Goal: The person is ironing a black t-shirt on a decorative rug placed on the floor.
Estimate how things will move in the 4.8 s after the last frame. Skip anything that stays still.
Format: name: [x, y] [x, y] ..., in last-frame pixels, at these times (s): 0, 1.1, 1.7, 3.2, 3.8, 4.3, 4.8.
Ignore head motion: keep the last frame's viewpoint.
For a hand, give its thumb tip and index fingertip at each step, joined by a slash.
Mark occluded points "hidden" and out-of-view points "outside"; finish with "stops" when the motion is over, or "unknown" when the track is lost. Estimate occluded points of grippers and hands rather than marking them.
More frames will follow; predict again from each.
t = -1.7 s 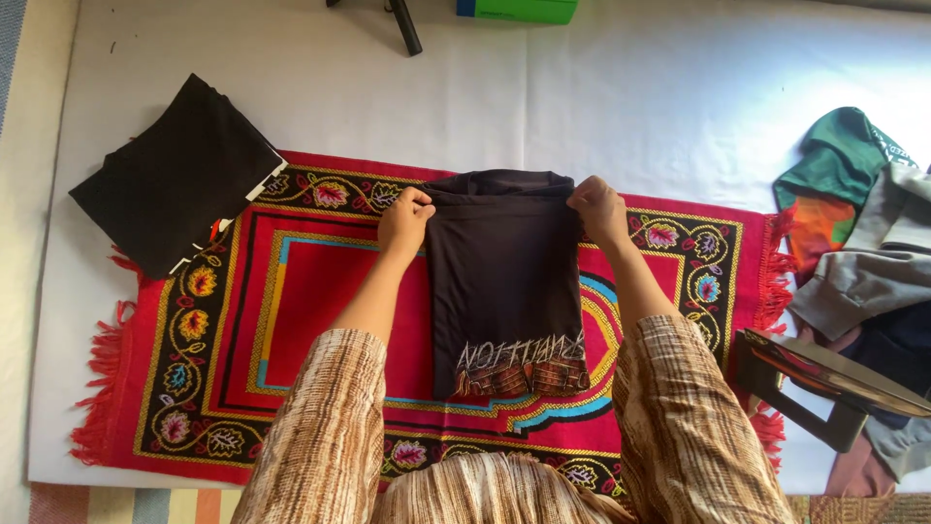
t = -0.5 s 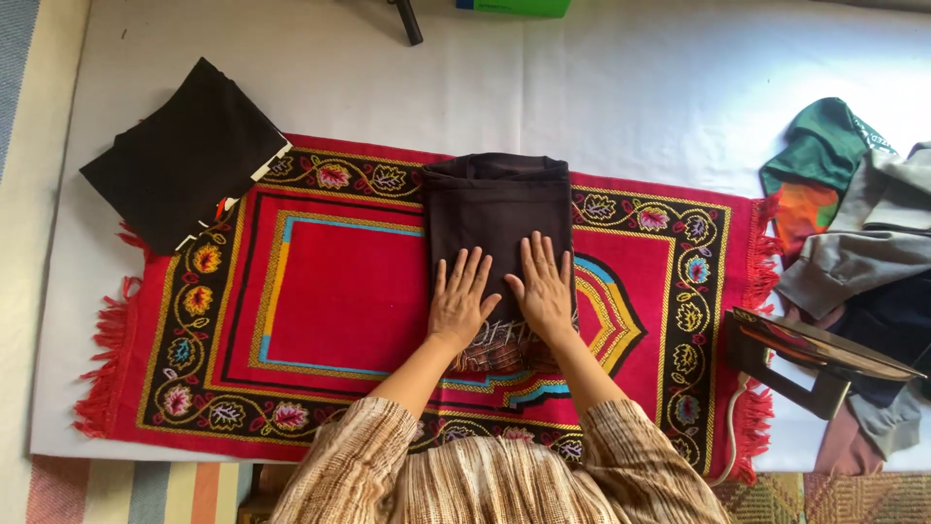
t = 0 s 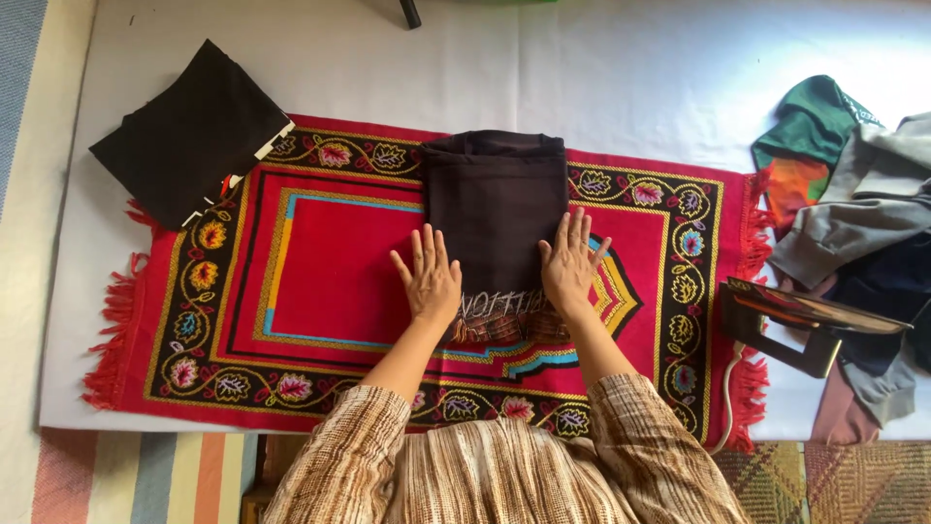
clothes iron: [800, 320] [800, 320] [800, 320] [488, 259] [503, 272] [521, 282] [533, 279]
left hand: [461, 263]/[439, 230] [454, 309]/[429, 273] [472, 299]/[451, 261] [456, 317]/[446, 276] stops
right hand: [541, 241]/[566, 212] [540, 289]/[572, 255] [712, 329]/[747, 345] [498, 234]/[516, 229] [512, 242]/[526, 241] [526, 243]/[543, 246] [541, 238]/[556, 243]

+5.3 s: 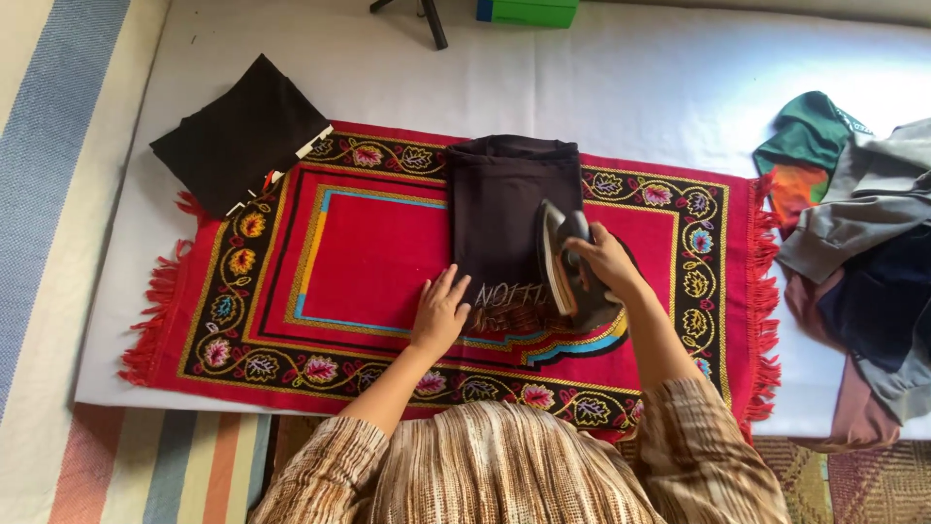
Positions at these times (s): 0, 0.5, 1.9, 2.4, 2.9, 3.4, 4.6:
clothes iron: [570, 262] [510, 263] [501, 255] [546, 247] [551, 249] [537, 263] [579, 261]
left hand: [472, 307]/[470, 276] [462, 315]/[451, 317] [464, 325]/[450, 322] [471, 298]/[455, 307] [486, 282]/[472, 234] stops
right hand: [568, 238]/[576, 232] [508, 246]/[525, 245] [500, 242]/[513, 236] [548, 228]/[561, 234] [548, 233]/[563, 235] [543, 248]/[553, 240] [584, 238]/[600, 243]

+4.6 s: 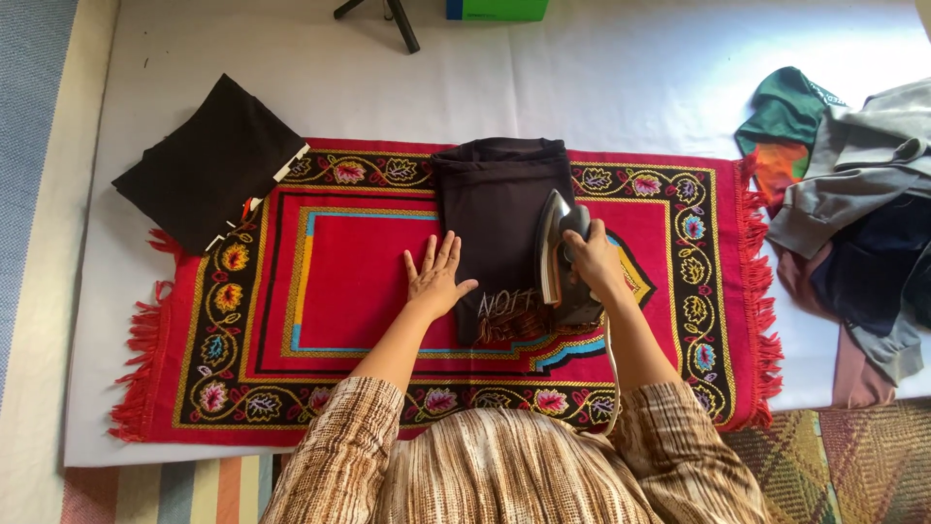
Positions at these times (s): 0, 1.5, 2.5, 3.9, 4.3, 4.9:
clothes iron: [564, 253] [483, 323] [477, 287] [542, 261] [522, 300] [472, 314]
left hand: [477, 283]/[457, 238] [445, 348]/[443, 352] [447, 351]/[443, 352] [439, 343]/[439, 345] stops
right hand: [567, 229]/[583, 233] [473, 319]/[481, 296] [463, 276]/[473, 259] [540, 237]/[557, 243] [513, 295]/[524, 287] [459, 304]/[473, 283]

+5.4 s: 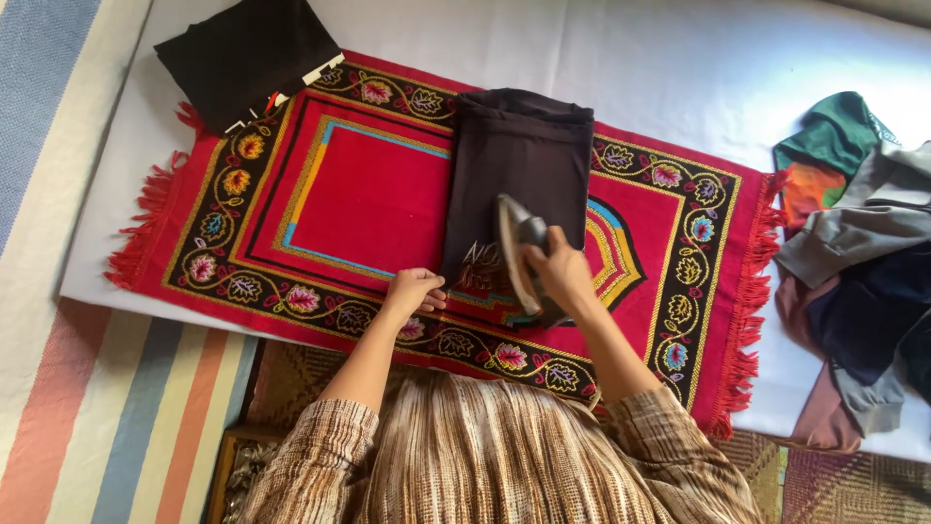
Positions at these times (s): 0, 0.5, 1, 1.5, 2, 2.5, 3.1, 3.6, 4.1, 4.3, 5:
clothes iron: [528, 258] [603, 245] [556, 211] [601, 208] [637, 243] [777, 225] [763, 250] [750, 272] [761, 270] stops
left hand: [441, 278]/[442, 283] [445, 267]/[439, 263] [500, 269]/[495, 231] [502, 269]/[498, 230] [504, 268]/[501, 229] [504, 269]/[500, 231] [501, 269]/[496, 230] [498, 269]/[494, 230] [464, 257]/[465, 252] [470, 296]/[463, 288] [463, 265]/[461, 263]
right hand: [527, 243]/[544, 243] [592, 224]/[608, 221] [552, 198]/[562, 189] [600, 193]/[610, 184] [627, 231]/[635, 231] [750, 246]/[769, 231] [738, 268]/[755, 273] [709, 289]/[740, 295] [623, 293]/[632, 288] [576, 305]/[581, 295] [582, 286]/[590, 277]

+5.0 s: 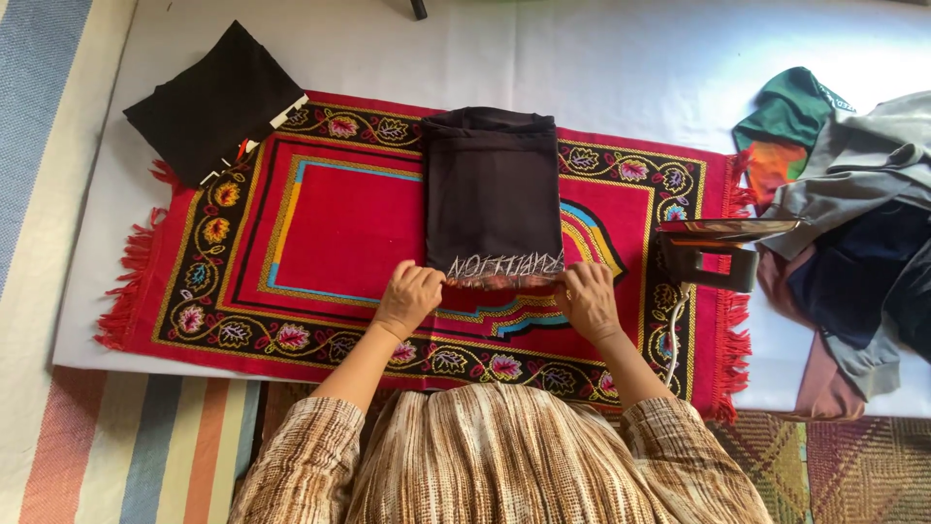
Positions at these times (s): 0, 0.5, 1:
black printed t-shirt: [493, 201] [499, 183] [499, 232]
left hand: [437, 280]/[435, 278] [424, 225]/[431, 220] [438, 226]/[444, 222]
right hand: [557, 286]/[563, 276] [589, 233]/[593, 224] [581, 213]/[575, 214]

